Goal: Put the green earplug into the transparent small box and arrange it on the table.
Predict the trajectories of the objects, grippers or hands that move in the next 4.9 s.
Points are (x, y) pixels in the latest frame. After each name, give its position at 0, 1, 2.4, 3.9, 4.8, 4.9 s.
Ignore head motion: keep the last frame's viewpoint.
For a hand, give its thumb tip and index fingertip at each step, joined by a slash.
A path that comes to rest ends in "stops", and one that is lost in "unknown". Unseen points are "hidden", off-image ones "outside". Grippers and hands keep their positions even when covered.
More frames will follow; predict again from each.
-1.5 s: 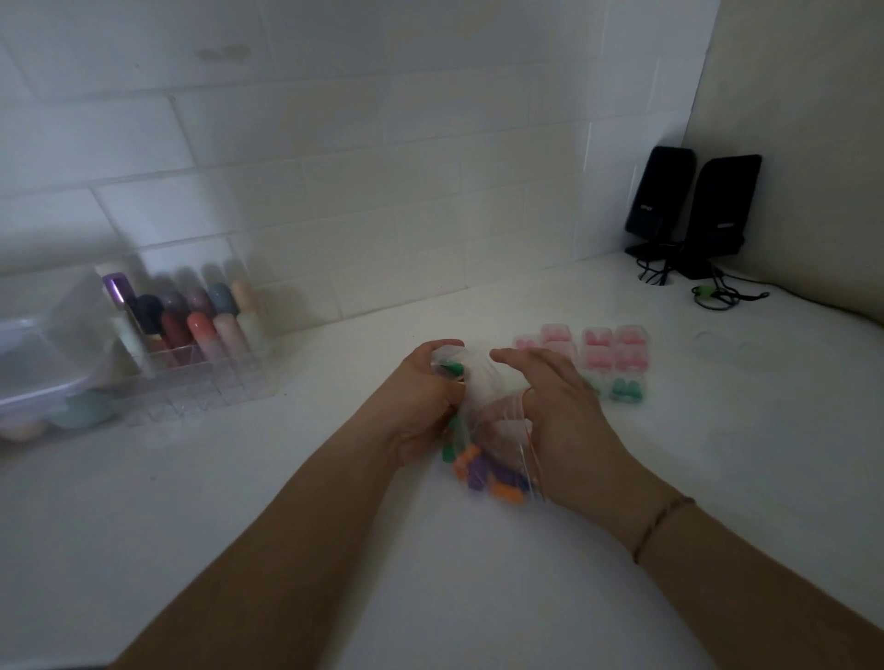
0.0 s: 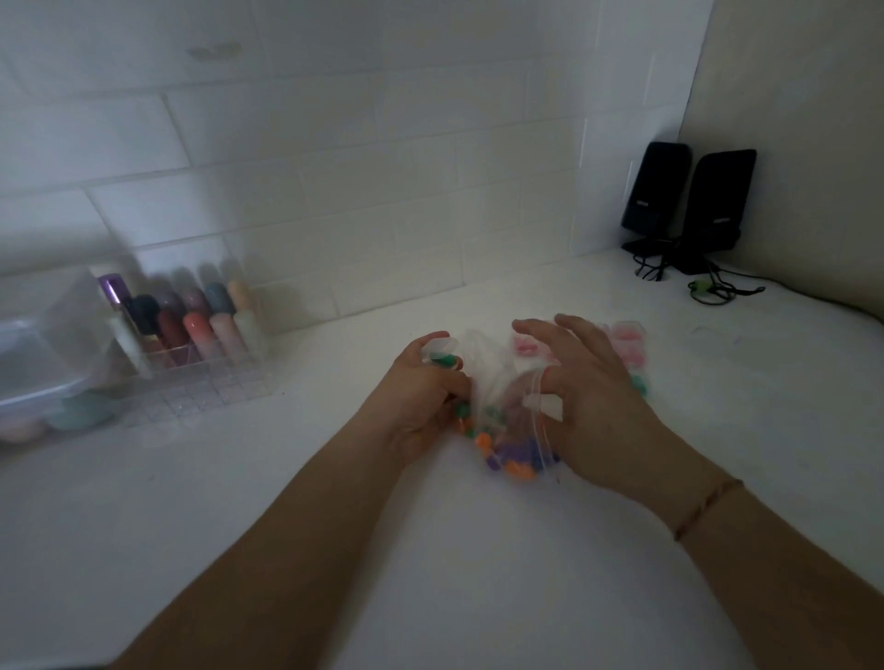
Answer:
clear zip bag of colorful earplugs: (503, 431) (555, 460) stops
small transparent box with green earplugs: (443, 356) (508, 366) (661, 292) (674, 382) stops
small transparent box with green earplugs: hidden hidden hidden (692, 387) (554, 333) (549, 328)
left hand: (467, 407)/(466, 381) (511, 319)/(547, 355) (568, 403)/(550, 317) (605, 430)/(592, 349) (518, 297)/(564, 312) (520, 299)/(582, 316)
right hand: (506, 422)/(506, 411) (537, 369)/(536, 369) (664, 295)/(675, 277) (670, 397)/(672, 364) (556, 338)/(550, 308) (556, 339)/(557, 305)

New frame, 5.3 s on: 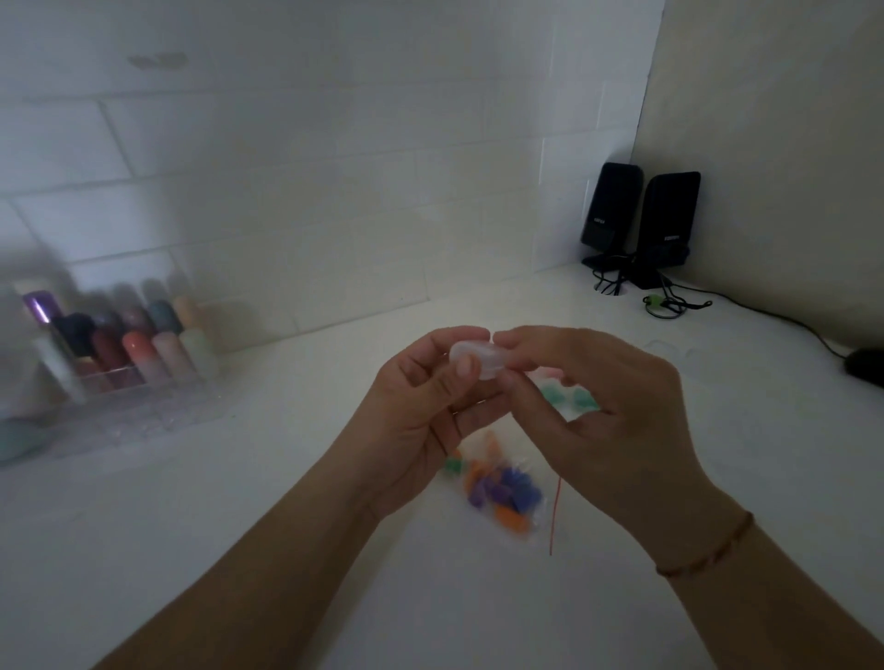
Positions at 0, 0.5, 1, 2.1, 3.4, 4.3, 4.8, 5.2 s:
clear zip bag of colorful earplugs: (503, 486) (503, 486) (503, 486) (479, 462) (482, 477) (482, 477) (481, 458) (464, 453)
small transparent box with green earplugs: (478, 359) (479, 363) (394, 373) (434, 398) (457, 382) (427, 387) stops
green earplug: hidden hidden (452, 464) hidden (454, 394) (426, 395) stops
left hand: (480, 352)/(497, 337) (491, 371)/(499, 347) (404, 349)/(416, 342) (450, 455)/(462, 354) (450, 351)/(490, 373) (426, 350)/(453, 360) (422, 354)/(440, 363) (424, 355)/(445, 362)
right hand: (509, 364)/(508, 351) (507, 355)/(505, 360) (585, 434)/(588, 439) (454, 485)/(462, 457) (465, 404)/(465, 396) (572, 413)/(583, 419) (488, 466)/(465, 435) (449, 460)/(449, 434)

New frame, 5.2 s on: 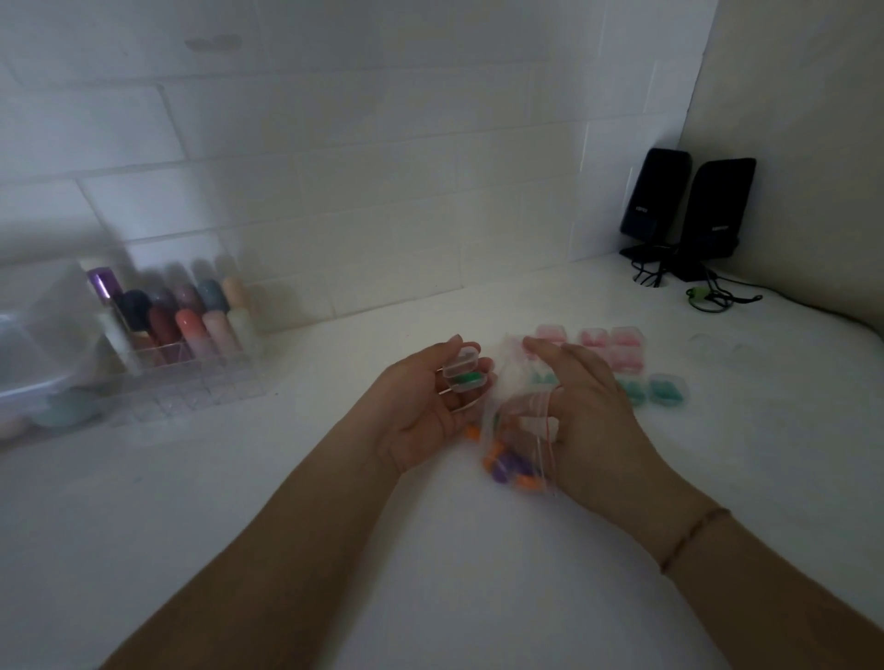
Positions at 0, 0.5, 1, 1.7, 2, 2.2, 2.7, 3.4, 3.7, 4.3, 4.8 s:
clear zip bag of colorful earplugs: (515, 435) (533, 442) (524, 457) (542, 471) stops
small transparent box with green earplugs: (466, 372) (471, 383) (469, 378) (444, 354) (488, 356) (510, 373) (517, 380) (527, 396) (527, 394) (550, 360) (709, 370)
green earplug: (468, 377) (473, 390) (470, 386) (445, 358) (482, 364) (501, 384) (512, 391) (519, 408) hidden hidden hidden
green earplug: hidden hidden hidden (616, 380) (554, 356) (539, 375) (536, 379) (533, 406) hidden hidden hidden
left hand: (465, 340)/(485, 348) (474, 347)/(495, 359) (478, 338)/(495, 353) (438, 314)/(458, 322) (478, 312)/(519, 321) (507, 325)/(546, 340) (512, 398)/(557, 348) (527, 393)/(562, 352) (532, 391)/(552, 346) (556, 396)/(548, 331) (595, 570)/(632, 385)
right hand: (490, 444)/(489, 419) (511, 454)/(514, 429) (493, 457)/(498, 436) (618, 385)/(626, 386) (554, 367)/(566, 369) (548, 383)/(549, 387) (543, 387)/(547, 389) (535, 412)/(559, 408) (533, 414)/(526, 356) (556, 350)/(556, 330) (702, 363)/(714, 350)

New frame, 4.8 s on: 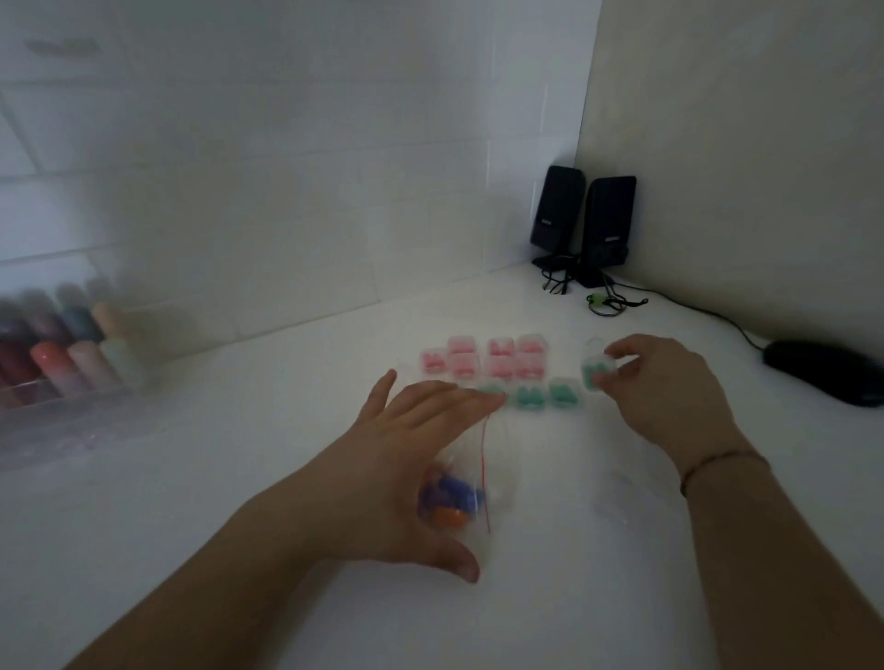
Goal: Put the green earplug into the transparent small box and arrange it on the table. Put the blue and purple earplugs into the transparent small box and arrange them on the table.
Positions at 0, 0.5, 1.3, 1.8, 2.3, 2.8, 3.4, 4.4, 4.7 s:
clear zip bag of colorful earplugs: (459, 486) (451, 479) (414, 485) (414, 485) (414, 485) (414, 485) (414, 485) (414, 485) (402, 471)
small transparent box with green earplugs: (598, 372) (592, 392) stops
small transparent box with blue earplugs: (617, 503) (617, 503) (605, 470) (449, 381) (435, 370) (406, 361) (408, 371) (327, 383) (332, 386)
left hand: (482, 582)/(511, 394) (471, 534)/(497, 396) (479, 496)/(489, 389) (426, 373)/(456, 387) (434, 384)/(441, 369) (389, 347)/(444, 349) (419, 376)/(416, 375) (356, 366)/(359, 356) (352, 384)/(361, 369)
right hand: (590, 366)/(602, 353) (595, 374)/(605, 369) (586, 486)/(567, 428) (454, 395)/(440, 353) (436, 388)/(433, 354) (438, 381)/(438, 338) (441, 367)/(445, 372) (466, 498)/(443, 491) (422, 465)/(392, 446)

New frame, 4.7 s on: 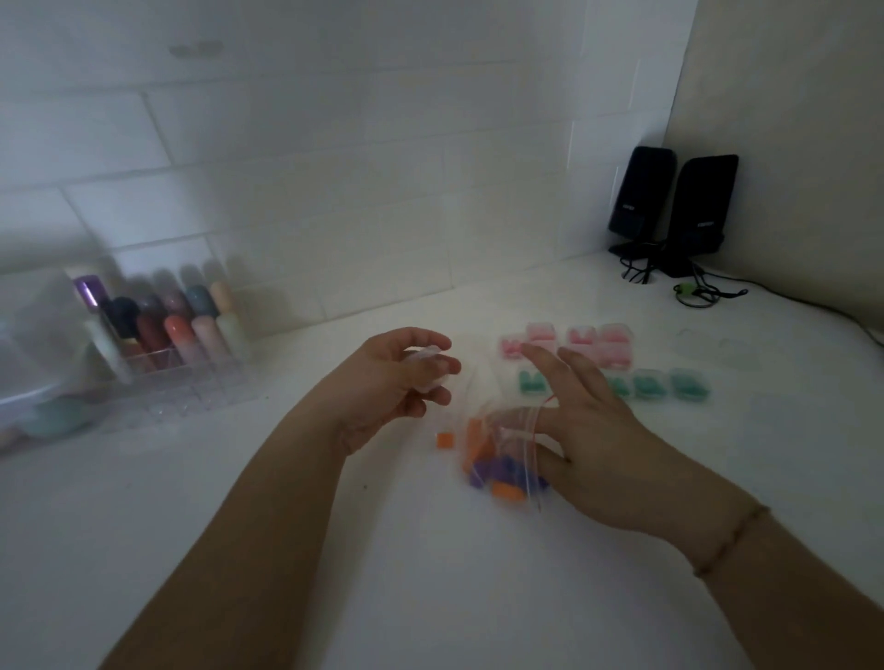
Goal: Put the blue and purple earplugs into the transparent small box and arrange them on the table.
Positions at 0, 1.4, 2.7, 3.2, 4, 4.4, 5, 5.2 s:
clear zip bag of colorful earplugs: (499, 450) (486, 442) (507, 464) (507, 464) (507, 464) (499, 456) (519, 465) (519, 465)
small transparent box with blue earplugs: (425, 365) (402, 369) (503, 366) (514, 346) (466, 356) (465, 355) (490, 365) (492, 366)
blue earplug: hidden hidden (532, 374) (501, 370) (458, 365) (459, 364) (486, 373) (497, 373)
blue earplug: hidden hidden hidden hidden (519, 465) (531, 430) (555, 364) (543, 363)
left hand: (443, 364)/(451, 351) (433, 352)/(428, 333) (487, 322)/(534, 323) (513, 341)/(550, 331) (469, 317)/(494, 297) (468, 315)/(492, 296) (484, 322)/(521, 307) (478, 326)/(519, 310)
right hand: (513, 447)/(481, 427) (521, 481)/(527, 460) (533, 357)/(518, 346) (495, 391)/(505, 388) (530, 461)/(529, 447) (497, 449)/(533, 457) (553, 371)/(534, 353) (547, 381)/(522, 346)

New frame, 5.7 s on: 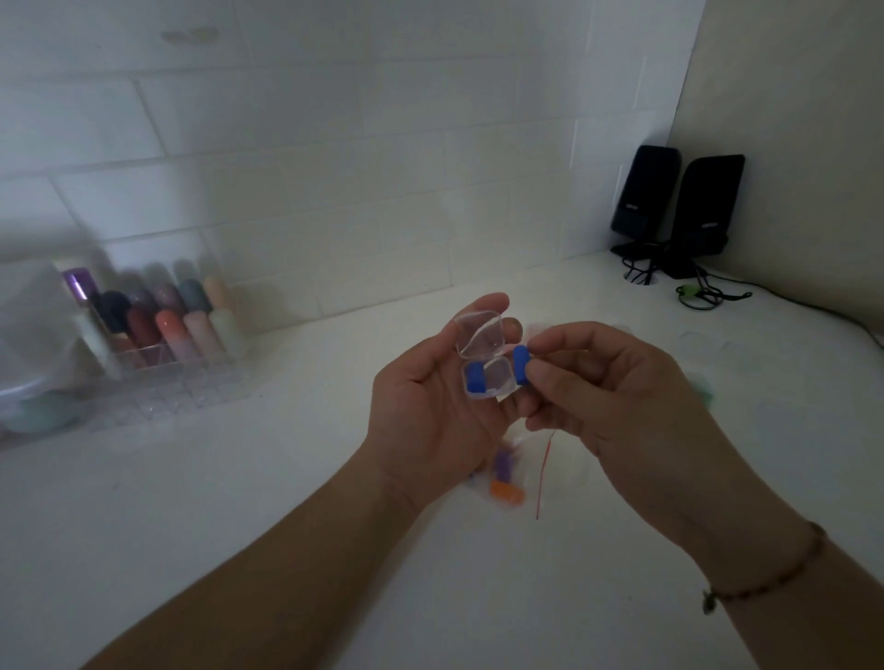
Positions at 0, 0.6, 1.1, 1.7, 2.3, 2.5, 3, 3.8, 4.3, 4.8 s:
small transparent box with blue earplugs: (488, 369) (499, 375) (521, 369) (535, 363) (723, 332) (695, 340) (656, 363) (656, 363) hidden hidden
blue earplug: (475, 377) (491, 383) (511, 376) hidden hidden hidden hidden hidden hidden hidden
left hand: (469, 326)/(517, 310) (486, 331)/(532, 317) (500, 338)/(556, 317) (552, 394)/(539, 341) (597, 545)/(612, 394) (595, 547)/(613, 407) (596, 490)/(594, 396) (590, 415)/(531, 459) (524, 334)/(587, 383) (567, 373)/(564, 354)
right hand: (527, 369)/(525, 353) (502, 386)/(514, 363) (545, 351)/(533, 345) (545, 356)/(558, 328) (721, 323)/(727, 310) (687, 326)/(709, 323) (711, 321)/(720, 327) (726, 486)/(744, 446) (558, 389)/(566, 343) (564, 383)/(568, 358)

